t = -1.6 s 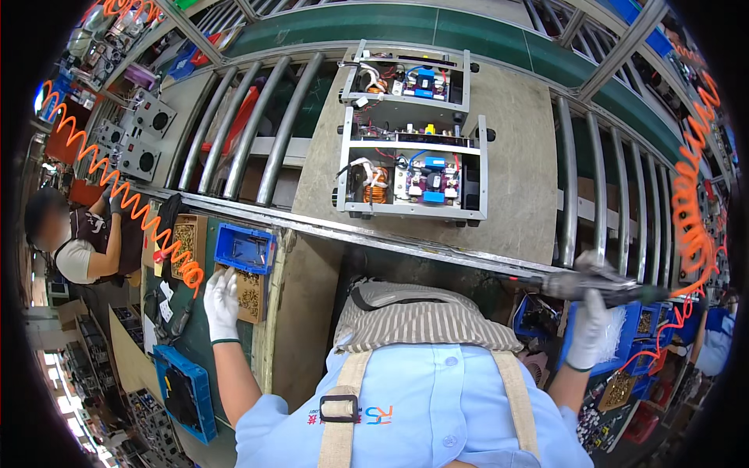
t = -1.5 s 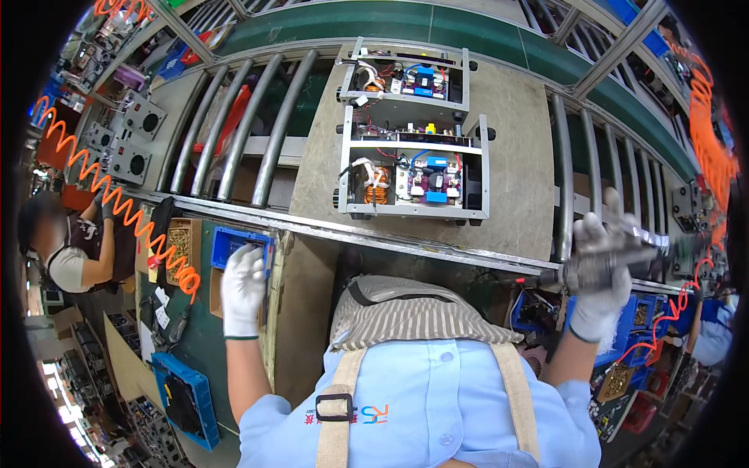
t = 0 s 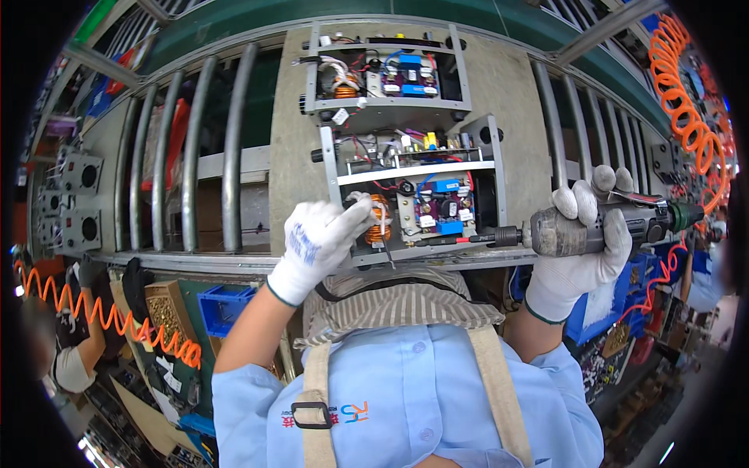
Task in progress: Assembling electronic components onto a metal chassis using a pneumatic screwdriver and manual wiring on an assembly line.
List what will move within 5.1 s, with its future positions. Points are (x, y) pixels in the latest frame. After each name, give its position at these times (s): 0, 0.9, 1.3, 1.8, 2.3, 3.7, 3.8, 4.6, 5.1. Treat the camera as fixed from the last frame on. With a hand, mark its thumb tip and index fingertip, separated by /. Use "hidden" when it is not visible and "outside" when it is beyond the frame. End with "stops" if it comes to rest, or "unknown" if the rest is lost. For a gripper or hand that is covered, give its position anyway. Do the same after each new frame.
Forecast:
pneumatic screwdriver: (597, 230) (556, 192) (507, 190) (615, 204) (602, 162) (605, 123) (605, 118) (576, 85) (547, 35)
left hand: (360, 224)/(370, 204) (398, 199)/(396, 190) (397, 196)/(395, 194) (344, 168)/(348, 154) (357, 171)/(377, 160) (377, 176)/(401, 182) (377, 164)/(401, 170) (323, 97)/(319, 96) (358, 75)/(366, 66)
right hand: (618, 221)/(626, 164) (491, 184)/(518, 134) (424, 181)/(431, 134) (562, 198)/(601, 112) (616, 154)/(623, 86) (610, 124)/(613, 44) (614, 124)/(617, 46) (592, 80)/(587, 47) (560, 21)/outside

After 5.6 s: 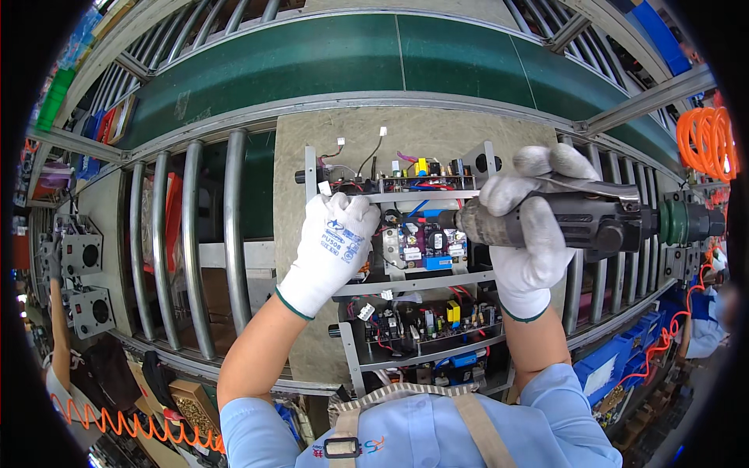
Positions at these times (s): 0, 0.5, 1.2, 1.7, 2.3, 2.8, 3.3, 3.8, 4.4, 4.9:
pneumatic screwdriver: (568, 222) (529, 232) (572, 333) (583, 346) outside (593, 446) outside outside outside (579, 454)
left hand: (360, 229)/(368, 220) (363, 231)/(368, 223) (351, 219)/(351, 206) (228, 427)/(221, 422) (191, 404)/(187, 404) (167, 428)/(164, 419) (396, 435)/(407, 419) (400, 426)/(416, 424) (411, 421)/(422, 402) (439, 408)/(417, 375)
right hand: (531, 205)/(566, 143) (424, 224)/(445, 152) (588, 357)/(633, 236) (597, 347)/(599, 290) outside/(569, 448) (607, 449)/(636, 415) outside/(590, 459) outside/(565, 464) outside/(564, 466) (586, 453)/(618, 426)

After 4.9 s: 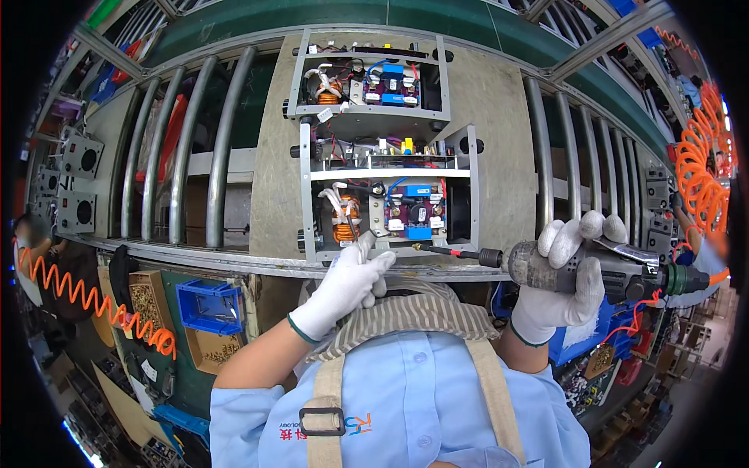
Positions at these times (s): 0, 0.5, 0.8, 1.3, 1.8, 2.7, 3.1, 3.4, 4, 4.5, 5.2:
pneumatic screwdriver: (583, 273) (580, 250) (565, 246) (539, 247) (489, 279) (457, 272) (437, 273) (434, 273) (573, 165) (528, 85) (500, 48)
left hand: (394, 261)/(375, 238) (377, 281)/(378, 255) (355, 229)/(363, 209) (357, 244)/(352, 243) (360, 242)/(351, 238) (366, 239)/(358, 230) (358, 235)/(360, 234) (354, 236)/(354, 235) (345, 159)/(359, 166) (339, 140)/(348, 147) (335, 135)/(340, 143)
right hand: (592, 266)/(618, 210) (590, 245)/(607, 194) (579, 240)/(597, 179) (513, 252)/(542, 195) (427, 260)/(451, 225) (396, 248)/(411, 212) (375, 250)/(388, 213) (376, 252)/(377, 220) (582, 160)/(605, 97) (530, 77)/(542, 34) (491, 54)/(508, 7)

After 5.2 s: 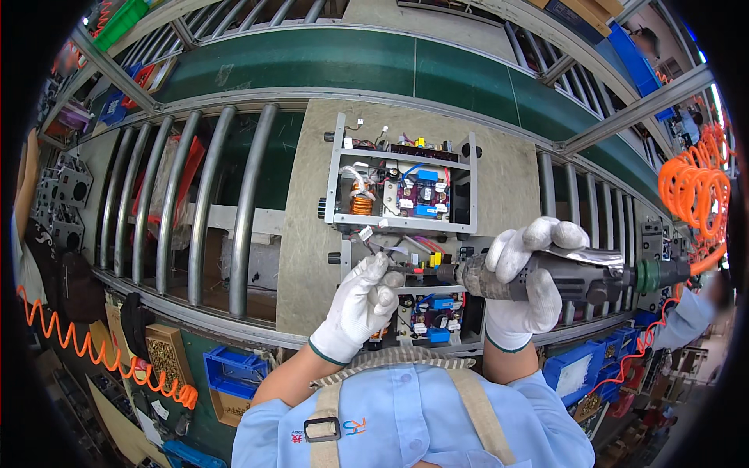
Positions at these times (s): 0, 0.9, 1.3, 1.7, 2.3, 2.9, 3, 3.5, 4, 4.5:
pneumatic screwdriver: (550, 276) (575, 247) (567, 241) (562, 225) (514, 190) (459, 204) (455, 200) (456, 189) (546, 220) (533, 388)
metal chassis with circuit boards: (401, 185) (401, 185) (401, 185) (401, 185) (401, 185) (401, 185) (401, 185) (401, 185) (401, 185) (415, 179)
left hand: (375, 256)/(378, 262) (377, 205)/(380, 197) (388, 213)/(390, 200) (379, 203)/(382, 194) (365, 221)/(369, 216) (371, 217)/(373, 210) (374, 219)/(374, 210) (385, 229)/(367, 224) (342, 194)/(338, 181) (417, 174)/(411, 134)
right hand: (542, 280)/(570, 223) (590, 242)/(600, 208) (582, 237)/(588, 204) (572, 217)/(579, 184) (492, 189)/(512, 151) (406, 201)/(408, 163) (403, 199)/(404, 158) (399, 192)/(397, 156) (497, 215)/(529, 161) (547, 376)/(539, 366)

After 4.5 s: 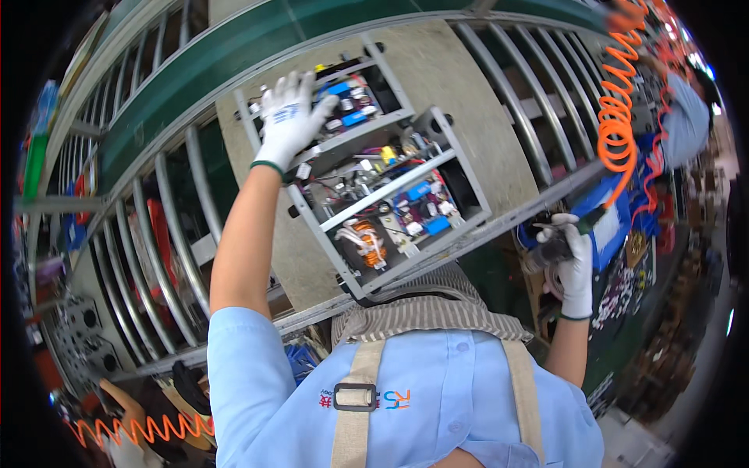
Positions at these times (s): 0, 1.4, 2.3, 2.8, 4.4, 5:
metal chassis with circuit boards: (328, 108) (311, 88) (319, 87) stops
left hand: (327, 103)/(303, 75) (267, 148)/(251, 145) (298, 246)/(275, 225) (374, 207)/(373, 194) (350, 202)/(347, 179) (356, 215)/(356, 192)
right hand: (567, 224)/(553, 218) (368, 45)/(384, 26) (477, 168)/(482, 142) (437, 141)/(446, 128) (423, 200)/(421, 192) (413, 196)/(404, 178)

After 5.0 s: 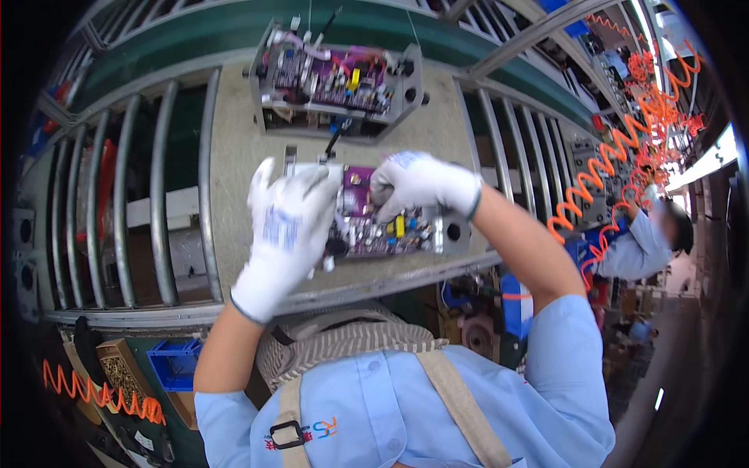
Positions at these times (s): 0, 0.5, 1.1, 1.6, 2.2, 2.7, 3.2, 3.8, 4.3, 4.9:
left hand: (333, 209)/(342, 186) (401, 175)/(386, 176) (421, 180)/(420, 170) (420, 190)/(416, 192) (406, 201)/(406, 196) (413, 189)/(412, 187) (430, 201)/(431, 198) (409, 199)/(410, 192) (416, 203)/(415, 190) (313, 250)/(319, 229)
right hand: (385, 212)/(379, 195) (424, 210)/(424, 207) (432, 186)/(433, 172) (445, 192)/(437, 182) (439, 200)/(439, 183) (447, 190)/(459, 152) (442, 198)/(446, 189) (438, 220)/(446, 171) (433, 216)/(434, 171) (347, 225)/(344, 216)

